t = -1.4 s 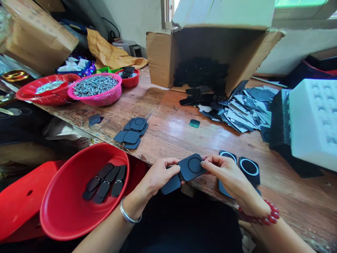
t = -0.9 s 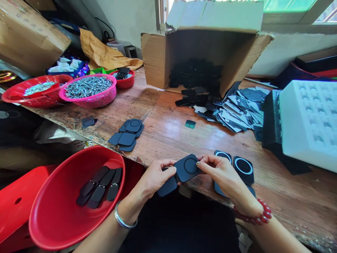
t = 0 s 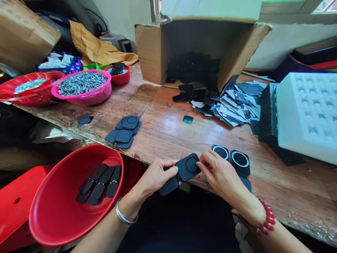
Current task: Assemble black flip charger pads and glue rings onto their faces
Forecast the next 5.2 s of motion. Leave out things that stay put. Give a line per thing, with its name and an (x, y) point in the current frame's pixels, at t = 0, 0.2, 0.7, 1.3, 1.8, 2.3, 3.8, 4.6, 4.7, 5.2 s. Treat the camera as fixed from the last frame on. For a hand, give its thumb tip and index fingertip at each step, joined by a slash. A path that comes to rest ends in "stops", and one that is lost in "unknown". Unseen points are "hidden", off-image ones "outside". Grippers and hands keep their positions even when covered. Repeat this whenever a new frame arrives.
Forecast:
black flip charger pad: (178, 176) (180, 174) (178, 167) (175, 176) (178, 177) stops
left hand: (184, 170)/(189, 167) (186, 172)/(189, 165) (185, 166)/(184, 162) (181, 169)/(184, 169) (181, 173)/(186, 172) stops
right hand: (199, 161)/(202, 168) (200, 160)/(204, 166) (198, 174)/(191, 177) (201, 161)/(206, 169) (198, 162)/(204, 167) (198, 163)/(206, 168) stops

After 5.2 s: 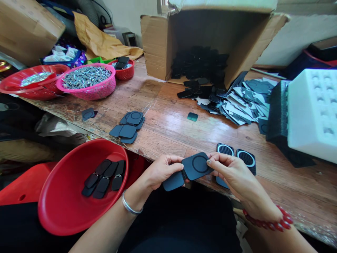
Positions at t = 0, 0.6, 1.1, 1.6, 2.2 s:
black flip charger pad: (183, 175) (184, 173) (185, 173) (186, 175) (192, 185)
black cover sticker with embossed ring: (197, 166) (197, 165) (198, 165) (198, 167) (200, 174)
left hand: (189, 167)/(192, 167) (190, 168)/(195, 166) (192, 168)/(197, 167) (193, 170)/(200, 169) (203, 195)/(196, 183)
right hand: (204, 160)/(213, 167) (206, 159)/(211, 168) (209, 160)/(211, 168) (209, 160)/(212, 169) (201, 159)/(200, 162)

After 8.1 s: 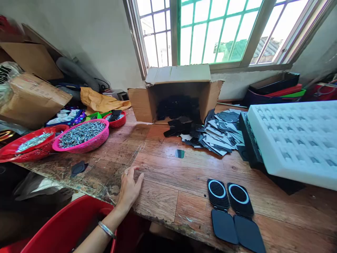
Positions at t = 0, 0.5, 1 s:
left hand: (141, 173)/(140, 168) (173, 160)/(173, 154) (217, 214)/(212, 187)

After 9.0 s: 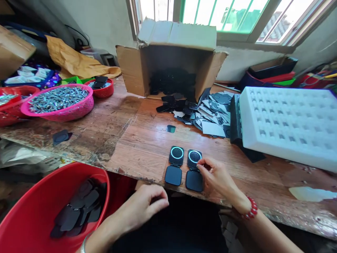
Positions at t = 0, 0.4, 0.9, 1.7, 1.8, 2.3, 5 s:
sticker sheet with white backing: (213, 129) (208, 128) (216, 121) (166, 165) (163, 167) (149, 168) (138, 146)
left hand: (165, 203)/(164, 207) (165, 155)/(166, 158) (164, 154)/(165, 156) (163, 161)/(164, 160) (161, 160)/(161, 160) (151, 161)/(153, 159) (142, 145)/(139, 139)
right hand: (198, 164)/(197, 167) (203, 134)/(205, 128) (226, 121)/(221, 124) (176, 149)/(177, 150) (174, 149)/(173, 147) (162, 149)/(161, 154) (179, 159)/(187, 140)

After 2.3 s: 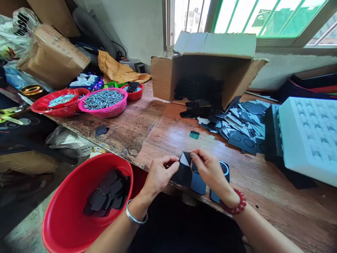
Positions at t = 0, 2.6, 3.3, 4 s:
sticker sheet with white backing: (183, 170) (170, 148) outside hidden
black cover sticker with embossed ring: hidden (149, 159) (186, 190) (296, 252)
black cover sticker with embossed ring: hidden (211, 142) hidden outside
left hand: (180, 164)/(181, 163) (170, 148)/(166, 141) (212, 174)/(205, 165) outside/(324, 240)
right hand: (192, 154)/(190, 159) (210, 167)/(218, 149) unknown

